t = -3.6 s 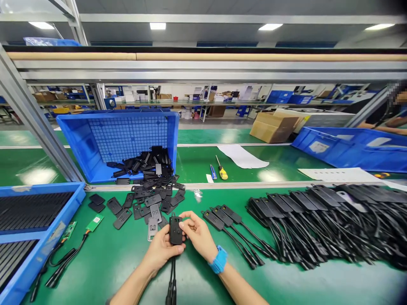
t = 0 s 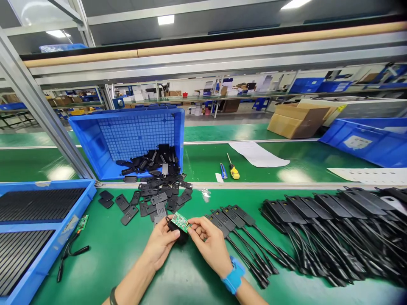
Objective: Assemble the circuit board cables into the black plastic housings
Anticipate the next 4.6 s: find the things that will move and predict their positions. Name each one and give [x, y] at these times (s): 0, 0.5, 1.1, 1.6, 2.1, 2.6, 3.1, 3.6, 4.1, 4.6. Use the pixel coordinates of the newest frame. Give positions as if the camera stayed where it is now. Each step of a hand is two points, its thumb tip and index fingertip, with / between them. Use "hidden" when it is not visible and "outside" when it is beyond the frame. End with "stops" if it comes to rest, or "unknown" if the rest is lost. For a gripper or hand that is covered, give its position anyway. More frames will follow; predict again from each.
green circuit board with cables: [180, 223] [174, 226] [172, 229] [171, 229] [173, 234] [180, 238] [175, 237] [171, 228] [175, 230] [183, 239]
black plastic housing base: [177, 233] [173, 229] [171, 230] [169, 230] [173, 236] [179, 237] [175, 241] [169, 230] [174, 232] [183, 236]
black plastic housing cover: [184, 198] [184, 198] [184, 198] [184, 198] [184, 198] [184, 198] [184, 198] [185, 196] [189, 219] [184, 233]
left hand: [180, 233]/[176, 218] [177, 226]/[175, 217] [174, 223]/[173, 219] [173, 223]/[172, 220] [180, 228]/[179, 224] [185, 241]/[187, 243] [183, 234]/[183, 233] [183, 235]/[179, 220] [188, 241]/[185, 229] [194, 246]/[192, 233]
right hand: [190, 227]/[187, 224] [186, 234]/[179, 228] [179, 240]/[186, 255] [179, 240]/[182, 252] [182, 236]/[185, 244] [185, 235]/[182, 235] [191, 219]/[191, 222] [183, 197]/[190, 195] [195, 208]/[195, 208] [189, 221]/[188, 222]

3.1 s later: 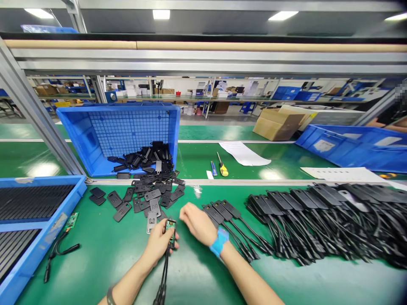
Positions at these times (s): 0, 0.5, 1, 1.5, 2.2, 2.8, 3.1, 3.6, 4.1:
green circuit board with cables: [170, 230] [166, 222] [171, 223] [178, 231] [195, 227] [213, 223] stops
green circuit board with cables: [72, 221] [72, 221] [72, 221] [72, 221] [72, 221] [133, 212] [176, 216] [177, 215] [173, 220]
black plastic housing base: [170, 233] [166, 222] [171, 224] [178, 229] [194, 225] [212, 222] stops
black plastic housing cover: [177, 195] [178, 192] [184, 213] [178, 226] [194, 224] [212, 220] stops
left hand: [176, 227]/[176, 226] [177, 228]/[172, 214] [183, 233]/[178, 222] [188, 238]/[185, 226] [148, 224]/[150, 208] [126, 233]/[130, 228] [137, 189]/[141, 182] [122, 175]/[123, 173] [171, 217]/[172, 214]
right hand: [184, 213]/[185, 216] [176, 193]/[183, 191] [189, 202]/[188, 202] [183, 214]/[182, 216] [196, 226]/[191, 215] [170, 237]/[163, 227] [182, 221]/[176, 215] [185, 217]/[179, 210] [185, 225]/[180, 221]

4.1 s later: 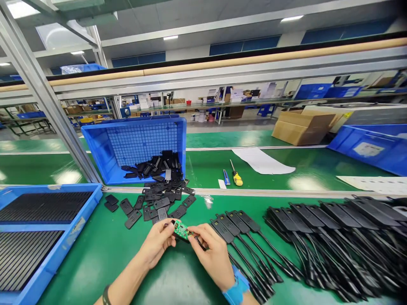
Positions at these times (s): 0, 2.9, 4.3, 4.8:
green circuit board with cables: [181, 230] [177, 236] [178, 239] [180, 243]
black plastic housing base: [177, 230] [177, 238] [179, 237] [181, 241]
black plastic housing cover: [189, 201] [189, 201] [177, 233] [180, 238]
left hand: [178, 227]/[180, 224] [185, 237]/[183, 235] [187, 252]/[185, 230] [190, 247]/[188, 228]
right hand: [192, 236]/[187, 231] [188, 224]/[189, 223] [184, 228]/[183, 221] [186, 225]/[185, 234]

